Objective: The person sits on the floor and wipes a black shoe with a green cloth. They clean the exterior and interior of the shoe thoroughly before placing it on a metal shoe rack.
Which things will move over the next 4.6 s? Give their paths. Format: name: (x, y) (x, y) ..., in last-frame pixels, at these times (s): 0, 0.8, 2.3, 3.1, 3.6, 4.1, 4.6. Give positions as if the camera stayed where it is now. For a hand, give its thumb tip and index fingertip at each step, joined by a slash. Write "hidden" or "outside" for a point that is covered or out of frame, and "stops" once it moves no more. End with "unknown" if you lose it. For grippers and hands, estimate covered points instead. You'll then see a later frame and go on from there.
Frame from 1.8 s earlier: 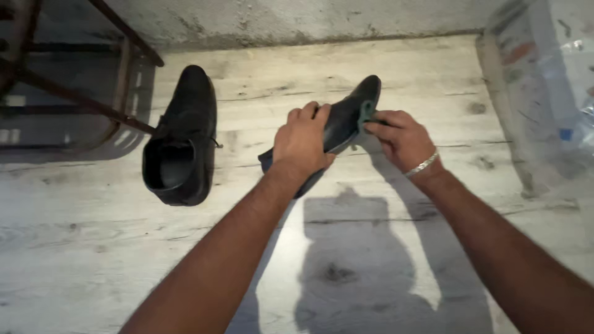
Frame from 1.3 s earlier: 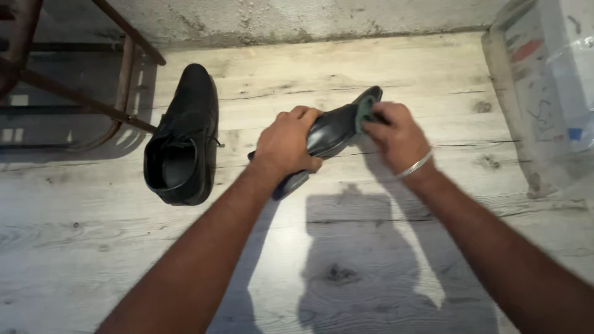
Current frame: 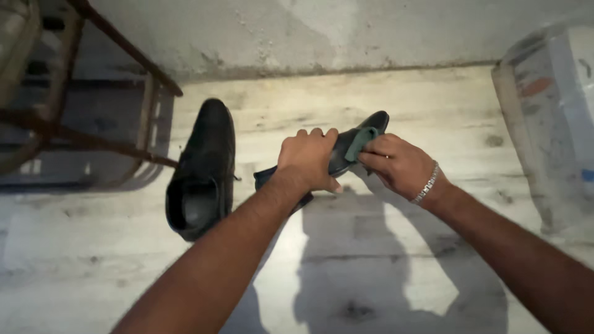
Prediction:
black dress shoe with patterned insole: (334, 156) (334, 154) (327, 194) (320, 189) (320, 188) (327, 188) (329, 187)
green cloth: (360, 143) (357, 143) (351, 188) (335, 183) (338, 189) (365, 175) (378, 155)
left hand: (336, 192)/(329, 144) (330, 191)/(328, 138) (331, 230)/(331, 175) (324, 205)/(325, 169) (325, 218)/(324, 170) stops
right hand: (375, 168)/(361, 157) (366, 167)/(357, 162) (361, 203)/(351, 194) (341, 211)/(331, 201) (350, 212)/(338, 201) (349, 202)/(359, 183) (357, 171)/(375, 154)

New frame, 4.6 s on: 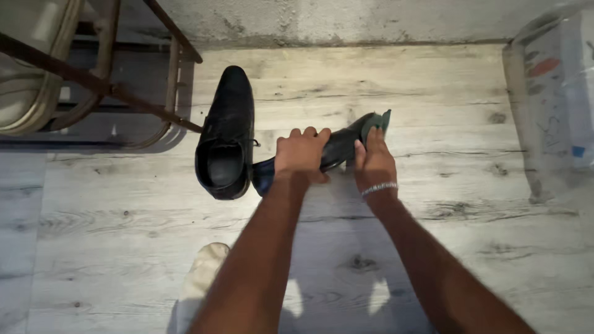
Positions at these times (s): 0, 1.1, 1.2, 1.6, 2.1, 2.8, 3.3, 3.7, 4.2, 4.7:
black dress shoe with patterned insole: (328, 152) (323, 153) (322, 152) (326, 153) (327, 151) (326, 149) (326, 154) (330, 153) (333, 156) (330, 183)
green cloth: (376, 124) (370, 107) (368, 105) (373, 116) (368, 113) (373, 110) (378, 125) (373, 127) (376, 118) (360, 153)
left hand: (326, 183)/(324, 138) (328, 182)/(325, 138) (328, 183)/(324, 138) (333, 181)/(327, 138) (337, 180)/(328, 136) (351, 176)/(335, 130) (351, 180)/(341, 134) (348, 158)/(349, 128) (354, 179)/(351, 128) (336, 236)/(292, 168)
right hand: (355, 139)/(373, 123) (363, 120)/(372, 109) (364, 114)/(369, 112) (362, 126)/(372, 121) (360, 128)/(367, 125) (369, 120)/(372, 104) (361, 129)/(372, 130) (361, 136)/(365, 126) (356, 132)/(356, 125) (339, 165)/(348, 145)

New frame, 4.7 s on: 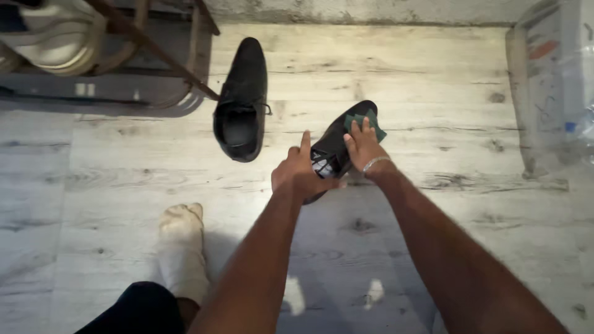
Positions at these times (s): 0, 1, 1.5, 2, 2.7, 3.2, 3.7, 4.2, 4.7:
black dress shoe with patterned insole: (338, 144) (357, 118) (356, 132) (355, 130) (364, 138) (360, 134) (363, 132) (345, 98) (352, 78)
green cloth: (366, 125) (385, 99) (367, 107) (369, 106) (331, 123) (328, 106) (347, 107) (354, 143) (392, 109)
left hand: (342, 191)/(302, 131) (307, 119)/(314, 103) (303, 150)/(293, 112) (301, 145)/(294, 106) (297, 133)/(300, 105) (298, 126)/(287, 120) (298, 142)/(289, 110) (329, 135)/(320, 141) (342, 119)/(349, 123)
right hand: (346, 136)/(354, 119) (378, 105)/(378, 98) (350, 120)/(357, 103) (357, 122)/(357, 107) (322, 140)/(323, 123) (300, 120)/(308, 105) (322, 119)/(324, 114) (363, 136)/(361, 145) (388, 126)/(374, 132)

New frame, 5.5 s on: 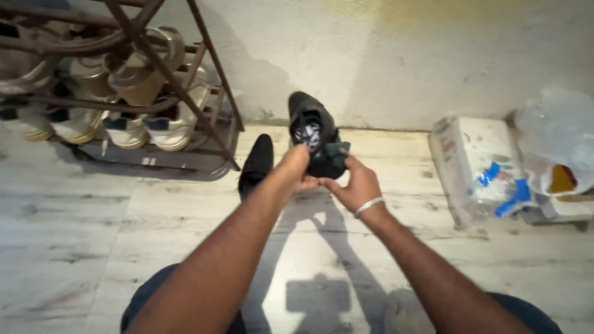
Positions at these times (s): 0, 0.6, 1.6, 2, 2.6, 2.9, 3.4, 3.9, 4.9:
black dress shoe with patterned insole: (314, 133) (335, 129) (332, 151) (327, 155) (346, 159) (323, 152) (329, 159) (335, 156) (329, 149)
green cloth: (337, 152) (360, 135) (348, 138) (342, 134) (350, 134) (333, 122) (329, 132) (337, 126) (354, 163)
left hand: (311, 147)/(326, 154) (316, 136)/(320, 131) (324, 119)/(337, 130) (315, 116)/(330, 124) (335, 129)/(347, 141) (303, 115)/(319, 121) (315, 119)/(329, 125) (337, 132)/(336, 139) (332, 195)/(335, 190)
right hand: (323, 184)/(339, 157) (348, 169)/(366, 129) (335, 175)/(362, 125) (328, 174)/(361, 121) (334, 186)/(345, 137) (316, 171)/(338, 126) (324, 176)/(342, 118) (331, 189)/(350, 147) (342, 166)/(349, 182)

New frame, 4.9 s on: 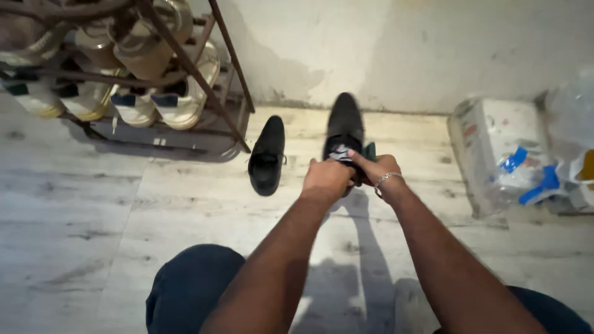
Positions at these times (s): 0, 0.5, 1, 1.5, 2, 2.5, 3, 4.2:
black dress shoe with patterned insole: (344, 137) (350, 163) (358, 176) (355, 174) (356, 175) (372, 186) (426, 205) (387, 237)
black dress shoe with dark insole: (267, 155) (267, 155) (267, 155) (247, 130) (253, 138) (329, 158) (387, 172) (386, 212)
green cloth: (370, 152) (372, 185) (379, 200) (367, 205) hidden hidden hidden (239, 134)
left hand: (347, 186)/(349, 181) (336, 193)/(331, 177) (305, 183)/(297, 173) (274, 181)/(262, 162) (267, 182)/(265, 177) (340, 205)/(341, 202) (383, 235)/(389, 221) (144, 102)/(140, 102)
right hand: (357, 156)/(364, 173) (364, 185)/(370, 193) (373, 201)/(376, 206) (360, 200)/(369, 212) (368, 206)/(371, 209) (387, 218)/(389, 221) (421, 236)/(422, 240) (240, 120)/(241, 116)

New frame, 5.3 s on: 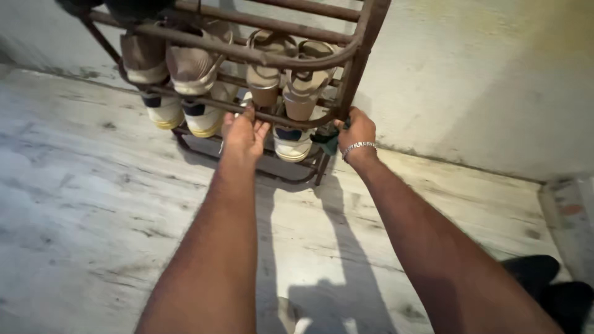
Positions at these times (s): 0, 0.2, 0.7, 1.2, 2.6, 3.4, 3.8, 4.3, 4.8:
green cloth: (328, 138) (343, 145) (418, 159) (521, 176) (543, 187) (528, 194) (525, 187) (530, 182) (532, 177)
brown metal shoe rack with shoes: (246, 79) (260, 80) (315, 92) (407, 96) (434, 92) (440, 85) (438, 82) stops
left hand: (251, 106)/(246, 101) (263, 108)/(252, 102) (345, 130)/(341, 122) (392, 137)/(399, 138) (428, 130)/(425, 143) (378, 120)/(377, 126) (343, 105)/(309, 91) (364, 113)/(298, 88) (365, 114)/(302, 95)
right hand: (337, 120)/(344, 112) (355, 127)/(359, 120) (437, 142)/(437, 137) (549, 165)/(550, 155) (561, 171)/outside (531, 168)/(569, 147) (543, 169)/(552, 155) (540, 160)/(563, 146) (544, 157)/(570, 142)

